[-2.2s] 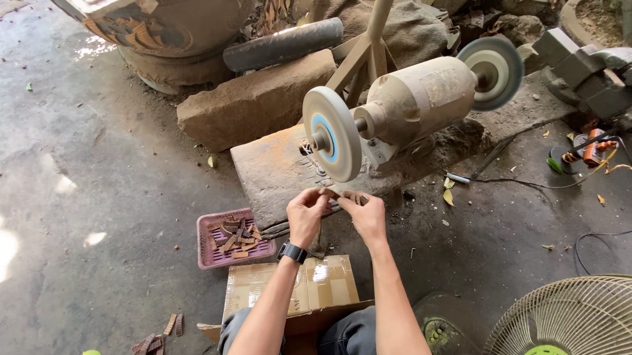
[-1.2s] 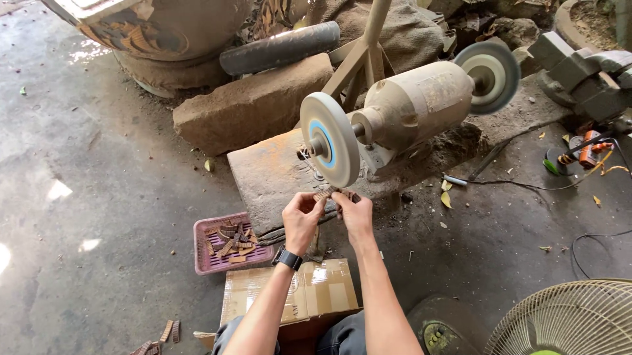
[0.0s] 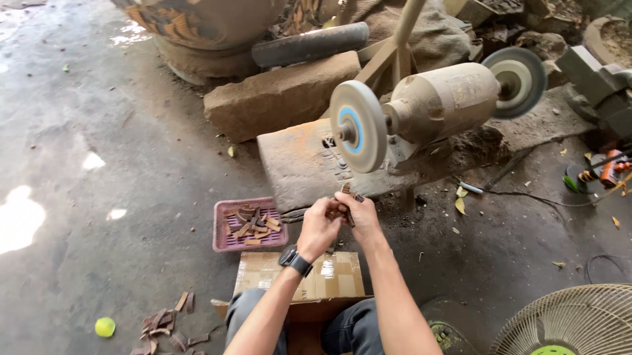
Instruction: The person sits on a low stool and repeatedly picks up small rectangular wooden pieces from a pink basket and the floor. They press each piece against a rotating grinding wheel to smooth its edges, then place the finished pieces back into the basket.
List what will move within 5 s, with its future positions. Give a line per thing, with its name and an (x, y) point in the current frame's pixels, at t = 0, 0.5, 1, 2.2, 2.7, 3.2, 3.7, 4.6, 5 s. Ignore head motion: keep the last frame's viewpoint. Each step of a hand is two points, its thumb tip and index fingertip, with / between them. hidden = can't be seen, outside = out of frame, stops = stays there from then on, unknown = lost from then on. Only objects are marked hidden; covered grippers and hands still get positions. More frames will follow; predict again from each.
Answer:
handful of sanded wooden pieces: (342, 205) (198, 254) (213, 269) hidden hidden hidden hidden hidden hidden
bunch of dark ridged wooden pieces: hidden outside outside outside (151, 296) (155, 291) (141, 300) (82, 291) outside
left hand: (339, 212)/(337, 206) (185, 240)/(202, 235) (191, 264)/(209, 257) (190, 311)/(190, 302) (182, 312)/(180, 303) (196, 308)/(195, 297) (180, 313)/(179, 313) (164, 296)/(162, 293) (200, 291)/(203, 291)
right hand: (339, 194)/(337, 197) (172, 249)/(194, 245) (198, 280)/(209, 271) (139, 281)/(145, 258) (142, 278)/(151, 257) (137, 287)/(145, 267) (144, 282)/(153, 263) (166, 269)/(174, 252) (168, 281)/(170, 270)

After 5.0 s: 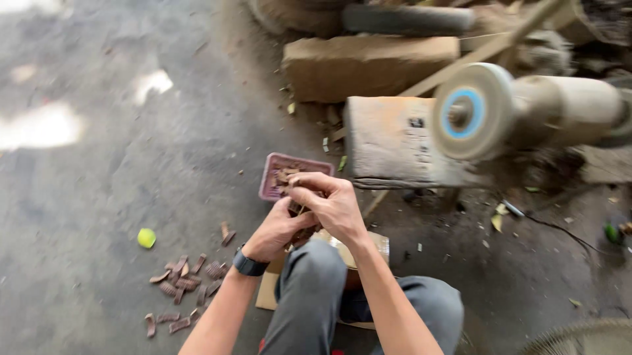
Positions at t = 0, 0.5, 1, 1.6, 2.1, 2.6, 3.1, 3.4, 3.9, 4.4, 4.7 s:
bunch of dark ridged wooden pieces: (299, 215) hidden hidden outside outside (542, 221) (552, 172) (557, 173) (610, 189) (583, 186) (582, 190)
small ridged wooden piece: hidden hidden hidden hidden (460, 240) (434, 181) (428, 167) (438, 176) (424, 167) (440, 181) (431, 176)
left hand: (318, 213)/(315, 214) (352, 216)/(370, 203) (366, 217)/(386, 212) (374, 208)/(399, 211) (386, 203)/(394, 200) (424, 187)/(418, 177) (423, 166)/(420, 166) (433, 170)/(429, 173) (417, 174)/(414, 171) (433, 178)/(428, 178) (428, 181)/(421, 179)
right hand: (293, 194)/(291, 184) (391, 227)/(397, 223) (386, 263)/(398, 256) (408, 265)/(411, 257) (458, 245)/(452, 233) (445, 183)/(443, 179) (438, 170)/(438, 166) (452, 172)/(450, 169) (430, 171)/(426, 167) (444, 180)/(443, 168) (439, 183)/(438, 172)

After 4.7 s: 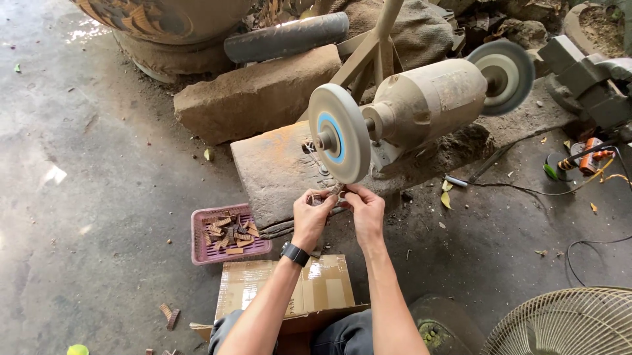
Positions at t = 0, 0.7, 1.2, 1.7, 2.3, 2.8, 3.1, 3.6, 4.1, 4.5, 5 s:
bunch of dark ridged wooden pieces: (315, 200) (315, 201) (319, 199) (326, 195) (304, 199) (316, 197) (319, 195) (317, 198) (325, 214) (328, 223) (316, 199)
small ridged wooden piece: (339, 188) (341, 189) (339, 191) (353, 187) (325, 185) (339, 187) (343, 188) (337, 189) hidden hidden hidden
left hand: (336, 195)/(331, 195) (335, 196)/(331, 197) (338, 196)/(330, 188) (343, 187)/(342, 187) (317, 192)/(311, 185) (335, 192)/(330, 194) (338, 189)/(334, 192) (336, 193)/(330, 196) (314, 179)/(336, 197) (319, 180)/(347, 211) (337, 195)/(336, 193)
right hand: (348, 192)/(344, 183) (346, 196)/(344, 183) (347, 194)/(342, 188) (359, 187)/(357, 183) (334, 188)/(331, 185) (346, 189)/(341, 181) (347, 188)/(342, 179) (344, 191)/(338, 181) (350, 187)/(352, 193) (329, 211)/(328, 209) (351, 190)/(351, 193)

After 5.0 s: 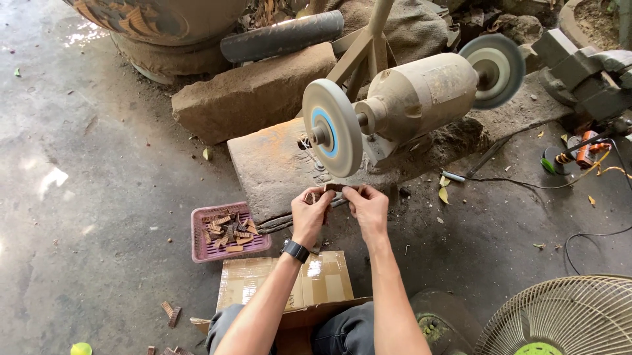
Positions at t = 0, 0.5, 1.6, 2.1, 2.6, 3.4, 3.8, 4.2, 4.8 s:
left hand: (333, 194)/(332, 191) (324, 183)/(323, 184) (319, 194)/(313, 190) (333, 189)/(326, 190) (331, 191)/(324, 192) (334, 195)/(328, 184) (330, 187)/(332, 186) (322, 185)/(322, 188) (335, 186)/(333, 188)

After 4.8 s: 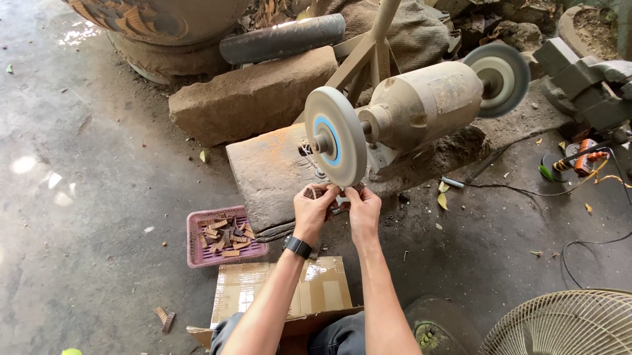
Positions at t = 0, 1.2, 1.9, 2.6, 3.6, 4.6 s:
bunch of dark ridged wooden pieces: (313, 192) (311, 203) (328, 220) (315, 208) (305, 199) (301, 201)
small ridged wooden piece: hidden hidden hidden (337, 225) (327, 185) (324, 189)
left hand: (335, 188)/(333, 189) (333, 199)/(328, 199) (332, 193)/(337, 209) (330, 196)/(330, 203) (322, 187)/(322, 186) (317, 193)/(313, 188)
right hand: (347, 185)/(343, 187) (343, 190)/(341, 190) (340, 224)/(335, 210) (347, 228)/(351, 225) (338, 186)/(340, 188) (333, 189)/(334, 190)

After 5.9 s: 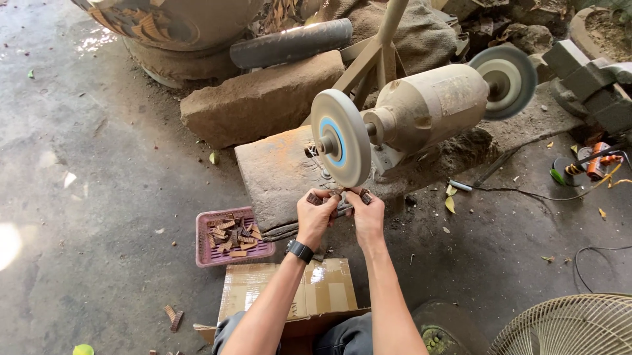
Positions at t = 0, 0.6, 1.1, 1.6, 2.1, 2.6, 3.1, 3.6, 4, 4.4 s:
bunch of dark ridged wooden pieces: (314, 199) (319, 199) (321, 195) (309, 203) (316, 200) (313, 202) (315, 202) (324, 206) (335, 217) (336, 224)
small ridged wooden piece: (343, 193) (341, 192) (349, 188) (333, 190) (340, 189) (336, 191) (339, 189) (354, 192) (346, 210) hidden
left hand: (338, 196)/(331, 199) (339, 196)/(339, 192) (342, 186)/(341, 191) (328, 195)/(322, 192) (339, 196)/(334, 197) (335, 197)/(331, 199) (336, 198)/(331, 200) (344, 204)/(339, 204) (349, 227)/(352, 213) (351, 226)/(353, 214)
right hand: (346, 193)/(343, 189) (345, 197)/(343, 191) (360, 184)/(360, 183) (342, 189)/(341, 195) (350, 190)/(347, 195) (344, 194)/(340, 189) (345, 194)/(341, 186) (358, 191)/(356, 191) (336, 219)/(338, 217) (362, 195)/(361, 205)

